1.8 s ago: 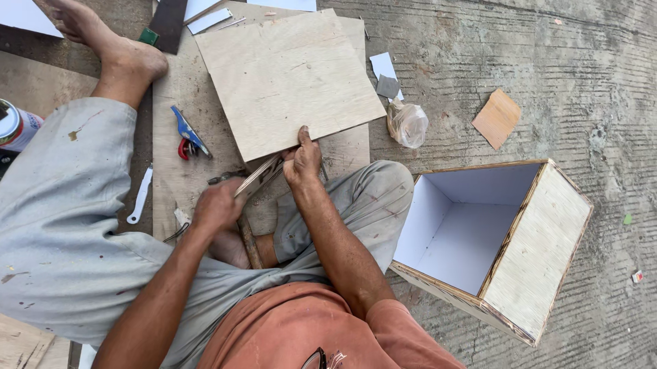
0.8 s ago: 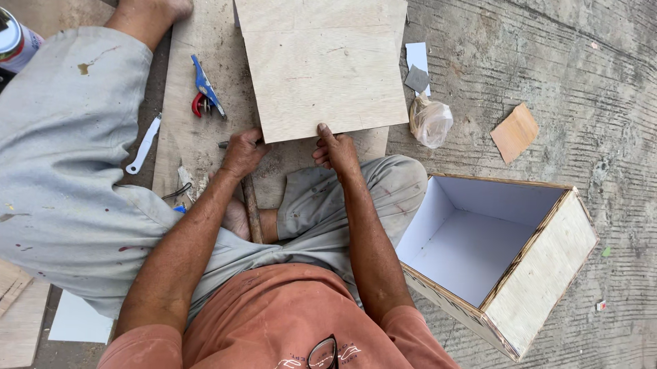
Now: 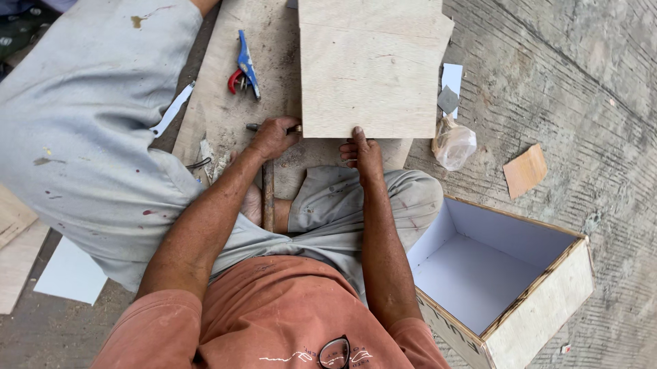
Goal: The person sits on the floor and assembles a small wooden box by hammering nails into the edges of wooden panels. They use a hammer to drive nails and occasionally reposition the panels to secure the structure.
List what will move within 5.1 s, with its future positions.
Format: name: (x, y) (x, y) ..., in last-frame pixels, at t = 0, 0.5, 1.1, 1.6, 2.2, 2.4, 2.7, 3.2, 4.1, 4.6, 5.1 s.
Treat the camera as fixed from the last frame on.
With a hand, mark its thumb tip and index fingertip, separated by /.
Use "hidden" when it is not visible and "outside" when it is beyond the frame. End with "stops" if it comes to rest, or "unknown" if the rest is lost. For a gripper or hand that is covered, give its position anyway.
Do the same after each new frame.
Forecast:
plain plywood panel: (370, 64) (371, 70) (371, 65) (371, 59) (357, 84) (355, 92) (353, 96) (352, 99) (349, 104) (341, 110) (337, 113)
unfinished box frame with black lettering: (298, 129) hidden hidden hidden hidden (343, 126) stops
left hand: (302, 136)/(306, 122) (297, 124)/(295, 116) (313, 125)/(305, 132) (320, 112)/(306, 123) (290, 95)/(287, 98) (283, 95)/(282, 101) (279, 98)/(273, 97) (278, 110)/(281, 93) (278, 105)/(281, 91) stops
right hand: (357, 126)/(347, 141) (415, 142)/(413, 144) (434, 119)/(429, 115) (435, 124)/(430, 119) (416, 125)/(405, 128) (412, 126)/(401, 135) (410, 125)/(402, 125) (412, 138)/(421, 121) (402, 137)/(413, 119) (406, 135)/(412, 124) (402, 135)/(409, 130)

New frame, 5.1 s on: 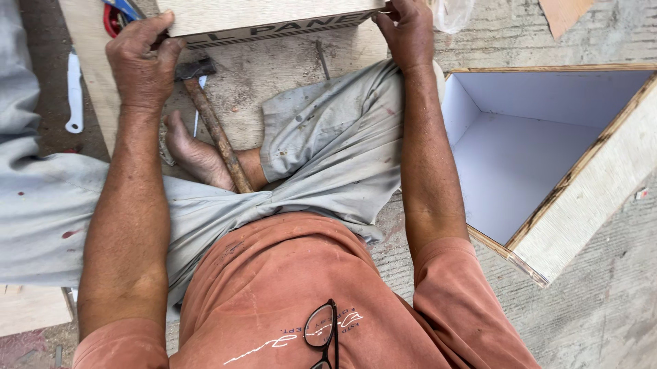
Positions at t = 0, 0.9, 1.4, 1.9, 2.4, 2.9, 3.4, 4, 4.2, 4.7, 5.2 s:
plain plywood panel: (269, 12) (273, 10) (236, 27) outside outside outside outside outside outside outside outside

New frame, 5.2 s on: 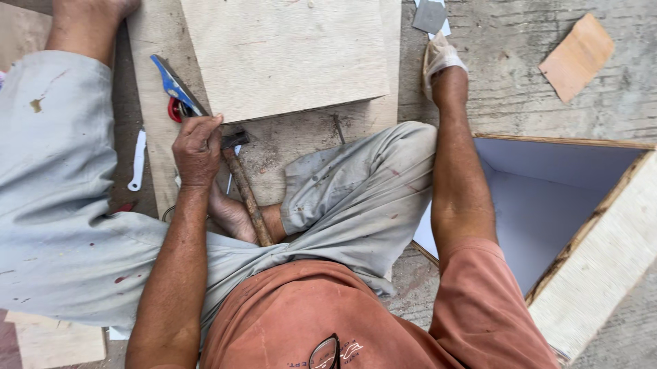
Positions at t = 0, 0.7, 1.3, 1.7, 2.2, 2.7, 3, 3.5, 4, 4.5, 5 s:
left hand: (220, 125)/(220, 118) (222, 126)/(221, 119) (225, 120)/(224, 113) (227, 114)/(229, 106) (232, 112)/(235, 103) (231, 113)/(234, 105) (230, 114)/(234, 106) (231, 116)/(232, 107) (228, 119)/(229, 111) (215, 122)/(216, 118) (209, 125)/(208, 121)
right hand: (434, 66)/(438, 62) (432, 70)/(439, 65) (472, 70)/(472, 68) (344, 79)/(341, 70) (245, 96)/(243, 89) (245, 102)/(239, 74) (244, 100)/(241, 81) (276, 95)/(273, 89) (281, 105)/(279, 93) (441, 69)/(442, 60) (437, 60)/(439, 60)

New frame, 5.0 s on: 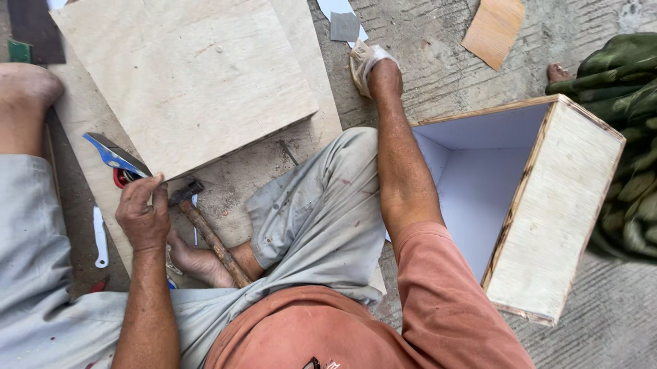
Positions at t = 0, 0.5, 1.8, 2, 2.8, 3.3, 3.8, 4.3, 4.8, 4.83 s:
left hand: (163, 183)/(161, 179) (167, 184)/(164, 179) (165, 178)/(163, 177) (167, 179)/(164, 176) (174, 178)/(171, 173) (178, 175)/(176, 167) (153, 203)/(150, 186) (212, 254)/(198, 239) (217, 234)/(203, 220) (218, 233)/(202, 219)
right hand: (368, 64)/(371, 63) (366, 76)/(373, 70) (361, 79)/(368, 75) (356, 73)/(360, 62) (402, 73)/(401, 68) (269, 160)/(267, 152) (341, 102)/(340, 92) (419, 63)/(412, 55) (405, 71)/(404, 64) (403, 73)/(403, 65)

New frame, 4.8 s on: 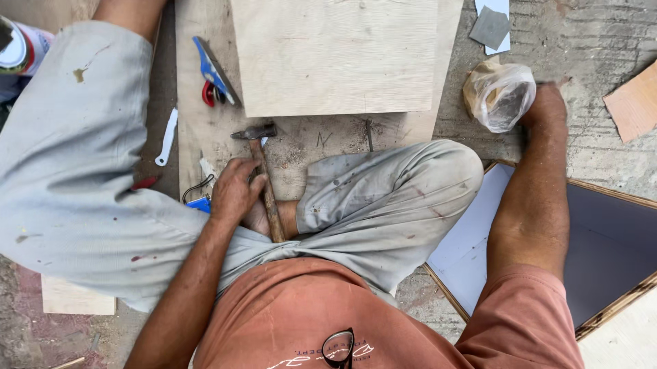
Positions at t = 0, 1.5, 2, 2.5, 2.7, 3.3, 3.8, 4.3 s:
hammer with light brown handle and pointed head: (264, 182) (120, 268) (132, 288) stops
small hammer with dark handle: hidden (402, 129) (286, 210) (296, 182) (296, 177) (304, 172) (281, 173) (277, 173)
left hand: (268, 179)/(259, 160) (125, 254)/(91, 245) (260, 231)/(250, 199) (305, 218)/(297, 205) (310, 211)/(302, 206) (319, 208)/(310, 202) (294, 209)/(289, 208) (290, 208)/(285, 207)
right hand: (517, 98)/(521, 90) (445, 115)/(448, 103) (314, 184)/(310, 178) (341, 184)/(345, 165) (327, 217)/(326, 201) (336, 235)/(324, 223) (291, 91)/(285, 81) (295, 93)/(289, 84)

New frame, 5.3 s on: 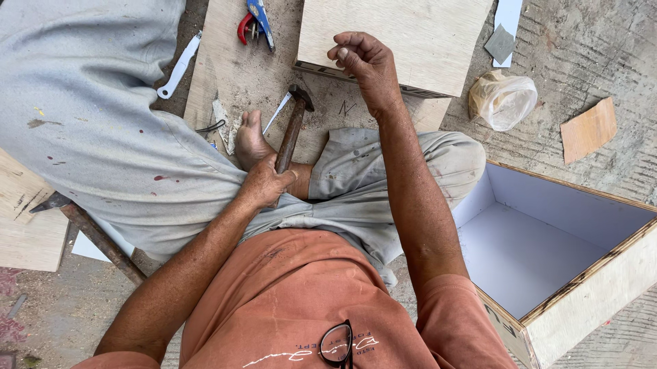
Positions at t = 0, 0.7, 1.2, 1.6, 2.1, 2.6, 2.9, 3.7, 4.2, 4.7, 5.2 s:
small hammer with dark handle: (292, 132) (289, 132) (287, 133) (287, 131) (291, 130) (290, 131) (289, 132) (289, 133) (271, 125) (274, 88) (282, 95)
left hand: (294, 174)/(284, 174) (291, 175)/(283, 172) (288, 174)/(281, 170) (289, 173)/(282, 170) (292, 173)/(284, 172) (292, 173)/(285, 171) (292, 173)/(283, 172) (292, 174)/(282, 175) (283, 176)/(265, 150) (264, 147)/(247, 110) (272, 151)/(254, 111)
right hand: (339, 51)/(336, 42) (354, 101)/(352, 93) (357, 103)/(349, 100) (350, 105)/(350, 102) (344, 116)/(332, 118) (335, 88)/(336, 81) (334, 55)/(333, 51) (313, 55)/(313, 48) (309, 59)/(308, 41) (308, 61)/(317, 25) (309, 63)/(320, 23)

